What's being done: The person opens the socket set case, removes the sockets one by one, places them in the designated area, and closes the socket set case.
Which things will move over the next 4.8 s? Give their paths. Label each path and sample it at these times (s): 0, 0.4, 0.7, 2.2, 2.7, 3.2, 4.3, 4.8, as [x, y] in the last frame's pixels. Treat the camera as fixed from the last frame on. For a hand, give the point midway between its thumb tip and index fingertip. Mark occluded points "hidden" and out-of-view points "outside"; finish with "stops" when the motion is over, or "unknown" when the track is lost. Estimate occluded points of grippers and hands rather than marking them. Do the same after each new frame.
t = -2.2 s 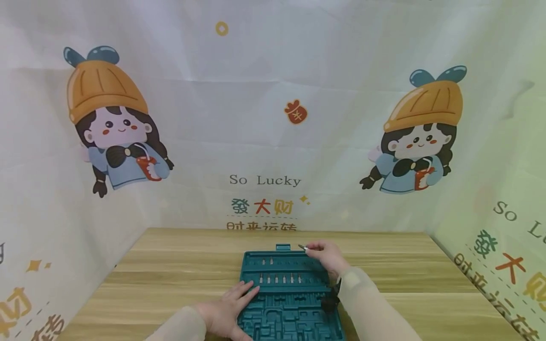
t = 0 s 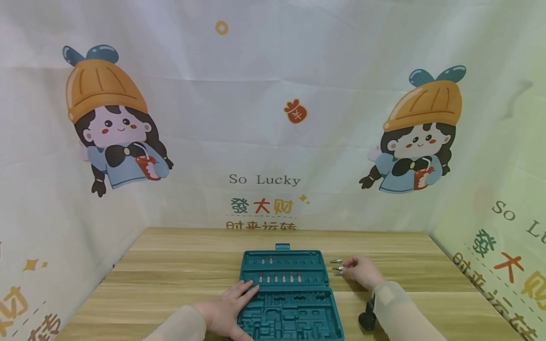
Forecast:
silver bit socket: [270, 260] [270, 260] [270, 260] [271, 260] [271, 260] [271, 258] [312, 248] [336, 263]
right hand: [331, 262] [303, 248] [279, 247] [264, 254] [264, 253] [264, 251] [303, 244] [326, 258]

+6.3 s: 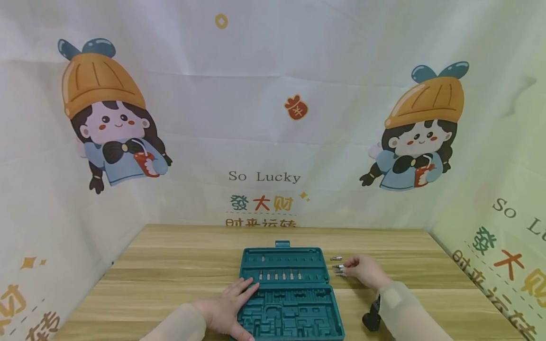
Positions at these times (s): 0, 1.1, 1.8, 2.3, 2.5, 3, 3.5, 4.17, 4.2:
silver bit socket: [263, 259] [264, 259] [264, 259] [264, 258] [264, 258] [264, 252] [277, 246] [324, 257] [326, 258]
right hand: [331, 261] [258, 252] [258, 252] [258, 251] [258, 251] [258, 248] [269, 245] [316, 251] [317, 251]

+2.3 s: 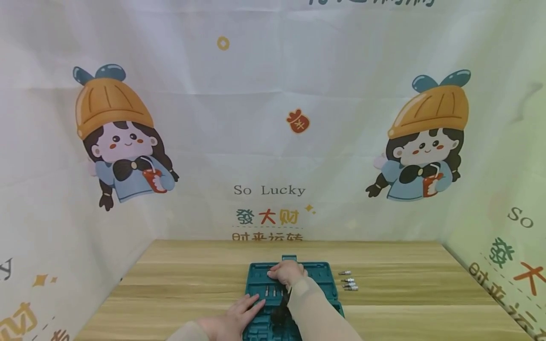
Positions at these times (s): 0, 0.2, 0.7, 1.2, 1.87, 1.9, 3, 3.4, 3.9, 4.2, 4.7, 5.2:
silver bit socket: [270, 272] [270, 272] [270, 266] [282, 259] [332, 270] [334, 271] [350, 292] stops
right hand: [264, 264] [264, 265] [264, 261] [275, 258] [323, 264] [325, 265] [343, 285] [345, 285] [341, 278] [322, 273] [304, 271] [296, 272]

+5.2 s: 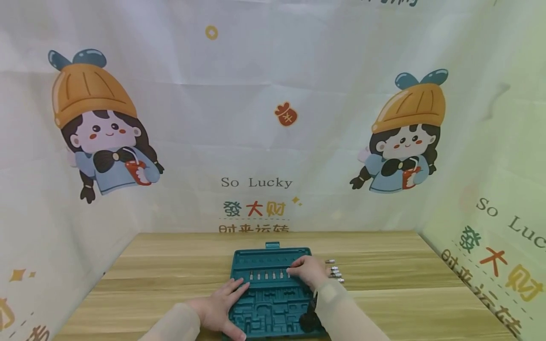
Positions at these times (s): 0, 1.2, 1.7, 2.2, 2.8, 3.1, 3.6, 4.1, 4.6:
silver bit socket: [288, 274] [288, 274] [287, 274] [289, 270] [306, 262] [318, 263] [333, 274] [340, 284] [337, 283]
right hand: [282, 262] [281, 266] [281, 265] [282, 261] [297, 256] [310, 258] [323, 270] [330, 278] [330, 276]

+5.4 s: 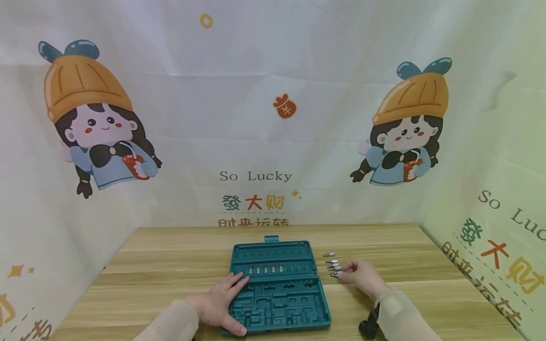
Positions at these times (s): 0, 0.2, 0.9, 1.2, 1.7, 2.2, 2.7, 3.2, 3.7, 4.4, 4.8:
silver bit socket: [281, 268] [281, 268] [278, 268] [279, 269] [280, 268] [281, 267] [281, 265] [284, 260] [301, 252] [335, 268] [340, 279]
right hand: [328, 266] [317, 258] [273, 258] [274, 261] [274, 262] [274, 261] [274, 260] [275, 255] [293, 250] [328, 263] [332, 273]

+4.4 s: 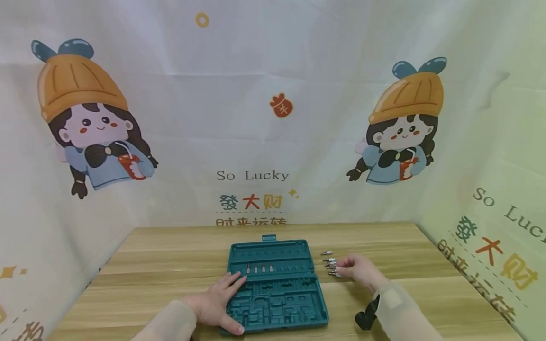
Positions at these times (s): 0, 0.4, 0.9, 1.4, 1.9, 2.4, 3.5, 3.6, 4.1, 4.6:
silver bit socket: [333, 266] [338, 278] stops
right hand: [325, 262] [330, 271] [329, 273] [323, 261] [273, 246] [264, 261] [264, 262] [265, 262] [264, 262] [263, 256]

